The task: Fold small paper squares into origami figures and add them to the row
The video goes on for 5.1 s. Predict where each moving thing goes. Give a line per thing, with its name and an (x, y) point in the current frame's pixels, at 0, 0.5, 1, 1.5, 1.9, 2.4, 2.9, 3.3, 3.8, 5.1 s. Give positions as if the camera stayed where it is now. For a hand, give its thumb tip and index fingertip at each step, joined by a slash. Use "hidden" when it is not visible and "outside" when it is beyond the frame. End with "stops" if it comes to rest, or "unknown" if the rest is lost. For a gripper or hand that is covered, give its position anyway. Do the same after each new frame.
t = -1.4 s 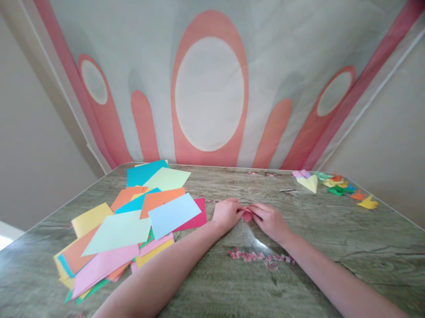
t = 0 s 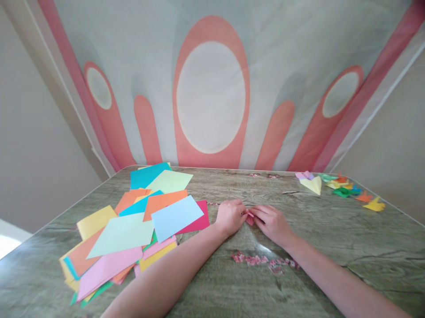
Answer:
left hand: (248, 214)/(245, 216) (247, 213)/(243, 216) (249, 214)/(246, 216) (245, 214)/(246, 212) (246, 214)/(243, 216) (246, 216)/(244, 217) (243, 217)/(246, 217) (243, 215)/(241, 215) (244, 216)/(244, 215) (240, 216)/(245, 216)

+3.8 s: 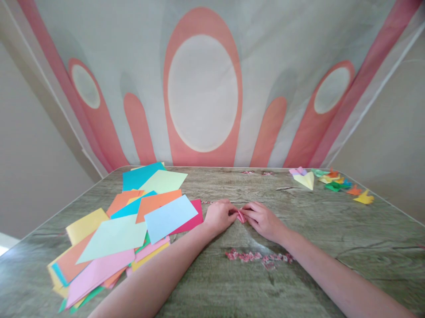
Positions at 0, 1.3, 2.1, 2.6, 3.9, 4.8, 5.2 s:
small pink folded origami paper: (241, 216) (241, 217) (242, 216) (242, 216) (240, 214) (245, 209) (249, 211)
left hand: (237, 214)/(238, 213) (234, 214)/(239, 214) (236, 214)/(241, 215) (235, 214)/(239, 215) (241, 216)/(241, 206) (241, 210)/(243, 212) (248, 217)/(247, 213)
right hand: (246, 217)/(239, 214) (246, 219)/(240, 217) (255, 226)/(238, 220) (259, 221)/(246, 227) (245, 220)/(246, 211) (251, 211)/(247, 212) (253, 210)/(250, 213)

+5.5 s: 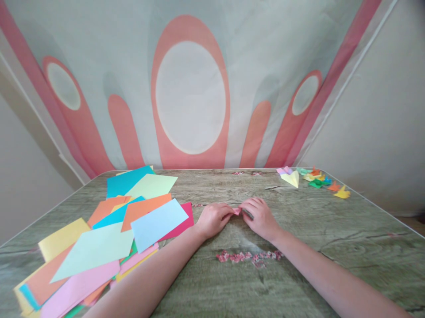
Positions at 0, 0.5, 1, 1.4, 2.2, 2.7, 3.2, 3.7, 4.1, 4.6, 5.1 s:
left hand: (233, 215)/(238, 215) (231, 216)/(237, 217) (234, 218)/(236, 218) (235, 219)/(236, 213) (230, 215)/(233, 214) (231, 213)/(229, 213) (224, 212)/(229, 208) (230, 214)/(231, 211) (228, 213)/(231, 210) (228, 214)/(231, 209) (233, 211)/(235, 210)
right hand: (245, 212)/(240, 211) (249, 210)/(242, 211) (246, 215)/(239, 216) (244, 216)/(235, 215) (239, 219)/(228, 215) (238, 220)/(228, 217) (243, 216)/(232, 216) (237, 213)/(233, 212) (233, 213)/(231, 209) stops

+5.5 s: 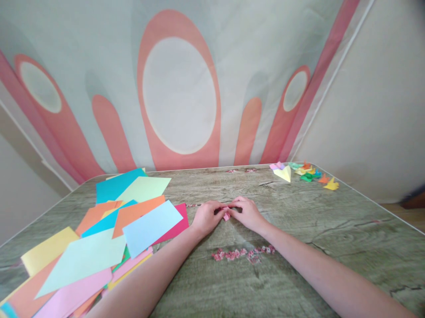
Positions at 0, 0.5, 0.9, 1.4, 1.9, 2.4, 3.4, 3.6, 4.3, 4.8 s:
left hand: (227, 210)/(230, 208) (227, 211)/(231, 211) (228, 215)/(230, 209) (231, 215)/(231, 208) (229, 212)/(229, 209) (229, 213)/(230, 211) (231, 213)/(231, 213) (232, 214)/(232, 212) (232, 213)/(232, 214) (233, 219)/(231, 217)
right hand: (227, 210)/(226, 207) (228, 209)/(226, 207) (229, 209)/(226, 205) (229, 207)/(227, 206) (231, 209)/(226, 206) (232, 210)/(228, 209) (233, 211)/(234, 212) (233, 211)/(233, 212) (233, 209)/(234, 212) (237, 211)/(229, 209)

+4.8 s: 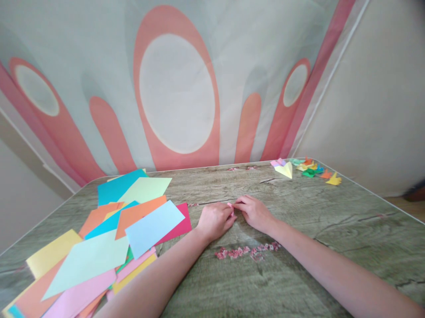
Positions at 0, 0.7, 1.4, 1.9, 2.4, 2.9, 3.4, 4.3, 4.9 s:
left hand: (235, 217)/(232, 215) (234, 218)/(233, 216) (235, 223)/(234, 216) (236, 226)/(233, 215) (231, 219)/(234, 208) (230, 216)/(233, 208) (230, 215)/(232, 207) (226, 209)/(228, 204) (227, 210)/(230, 207)
right hand: (239, 209)/(231, 207) (238, 213)/(231, 208) (241, 216)/(232, 213) (248, 222)/(231, 222) (241, 213)/(231, 213) (236, 211)/(233, 211) (235, 209)/(234, 211) (231, 208)/(232, 210) (231, 208)/(232, 212)

